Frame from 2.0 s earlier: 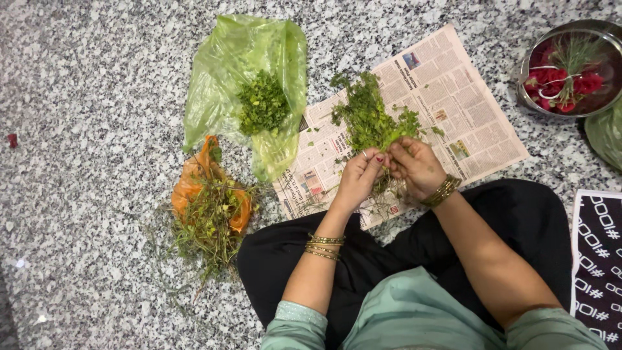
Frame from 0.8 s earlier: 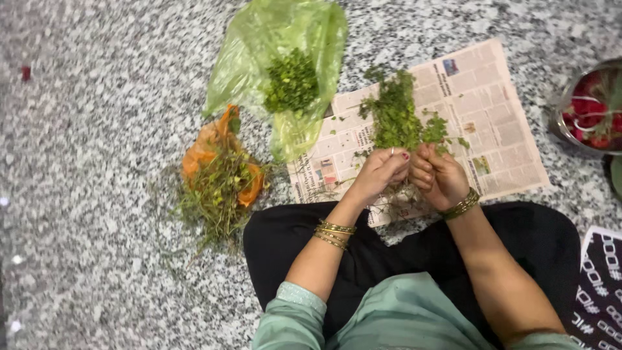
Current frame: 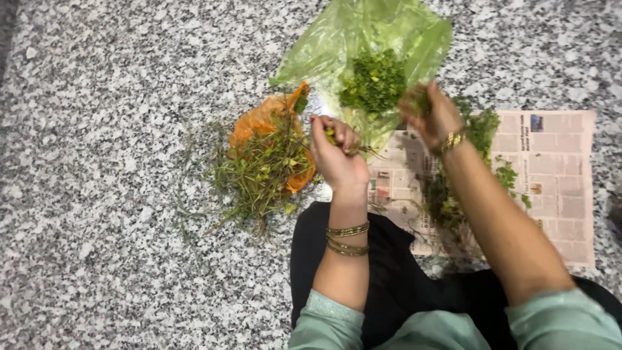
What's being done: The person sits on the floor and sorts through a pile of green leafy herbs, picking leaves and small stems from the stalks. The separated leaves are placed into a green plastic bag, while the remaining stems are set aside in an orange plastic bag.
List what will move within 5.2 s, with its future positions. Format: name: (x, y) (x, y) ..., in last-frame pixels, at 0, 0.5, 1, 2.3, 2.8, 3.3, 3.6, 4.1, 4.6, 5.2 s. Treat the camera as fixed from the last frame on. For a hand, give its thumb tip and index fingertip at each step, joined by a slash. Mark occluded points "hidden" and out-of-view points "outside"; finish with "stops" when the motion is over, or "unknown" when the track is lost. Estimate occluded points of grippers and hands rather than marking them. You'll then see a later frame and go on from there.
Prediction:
leafy coriander sprig: (335, 136) (290, 139) (260, 143) hidden hidden hidden hidden hidden hidden hidden
leafy coriander sprig: hidden hidden hidden (516, 180) (519, 181) (494, 181) (492, 184) (495, 188) (492, 190) (496, 193)
left hand: (314, 120)/(334, 129) (261, 132)/(279, 131) (234, 145)/(245, 133) (305, 133)/(275, 118) (376, 150)/(355, 127) (487, 183)/(492, 169) (483, 187)/(484, 173) (478, 185)/(484, 187) (484, 195)/(488, 202) (482, 192)/(485, 198)
right hand: (434, 80)/(412, 87) (408, 111)/(398, 115) (501, 197)/(490, 190) (509, 201)/(509, 196) (516, 201)/(518, 192) (489, 203)/(502, 193) (487, 208)/(495, 199) (507, 203)/(511, 199) (494, 200)/(503, 187) (504, 198)/(508, 197)

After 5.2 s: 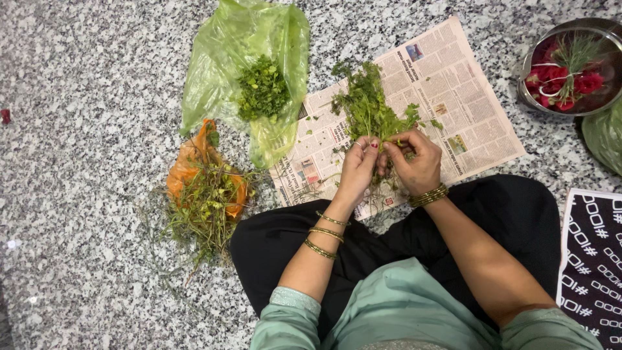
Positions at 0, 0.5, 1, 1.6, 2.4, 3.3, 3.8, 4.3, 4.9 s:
leafy coriander sprig: (384, 139) (382, 141) (375, 143) (392, 144) (393, 155) (393, 164) (393, 173) (313, 139) (220, 127)
handful of plucked coriander leaves: hidden hidden hidden hidden hidden (418, 126) (428, 124) (419, 128) (314, 56)
left hand: (375, 143)/(382, 146) (373, 143)/(380, 144) (366, 143)/(372, 148) (391, 156)/(394, 163) (388, 154)/(387, 172) (390, 154)/(391, 171) (394, 156)/(393, 172) (296, 130)/(312, 138) (208, 127)/(223, 120)
right hand: (387, 142)/(391, 139) (386, 144)/(392, 141) (369, 165)/(371, 157) (394, 144)/(389, 145) (402, 137)/(398, 147) (410, 135)/(403, 123) (419, 125)/(415, 126) (407, 132)/(405, 137) (303, 64)/(310, 65)

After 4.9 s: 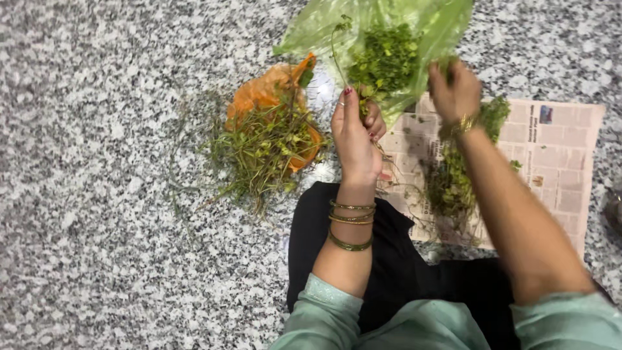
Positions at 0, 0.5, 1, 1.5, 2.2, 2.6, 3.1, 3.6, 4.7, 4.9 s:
leafy coriander sprig: (360, 97) (342, 92) (283, 85) hidden hidden hidden hidden hidden hidden hidden
leafy coriander sprig: hidden hidden hidden (498, 171) (494, 172) (488, 171) (502, 167) (490, 183) (476, 187) (473, 186)
left hand: (348, 91)/(366, 92) (328, 85)/(343, 82) (283, 101)/(276, 87) (309, 93)/(268, 81) (469, 167)/(458, 134) (471, 174)/(461, 141) (479, 184)/(483, 176) (481, 188)/(481, 183) (470, 179)/(474, 179) (468, 180)/(472, 180)
right hand: (432, 70)/(434, 74) (430, 75)/(425, 66) (458, 196)/(451, 189) (511, 189)/(506, 181) (486, 188)/(488, 186) (480, 189)/(483, 190) (486, 190)/(493, 189) (486, 200)/(495, 193) (487, 186)/(484, 190) (487, 184)/(484, 189)

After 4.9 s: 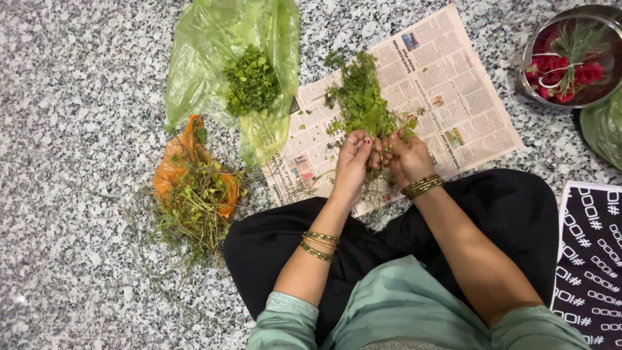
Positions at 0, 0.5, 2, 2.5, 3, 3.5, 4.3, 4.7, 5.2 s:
leafy coriander sprig: (379, 142) (375, 138) (324, 134) (370, 138) (378, 135) (384, 145) (391, 144) (398, 155) (374, 140)
left hand: (368, 141)/(371, 138) (366, 140)/(370, 136) (341, 131)/(349, 139) (368, 147)/(372, 150) (376, 147)/(372, 151) (378, 151)/(379, 163) (379, 154)/(374, 171) (382, 154)/(375, 170) (363, 135)/(369, 147)
right hand: (391, 134)/(391, 139) (385, 138)/(387, 137) (407, 121)/(417, 112) (381, 136)/(397, 108) (379, 138)/(378, 128) (384, 138)/(378, 144) (395, 141)/(383, 132) (414, 110)/(407, 125) (377, 147)/(369, 133)

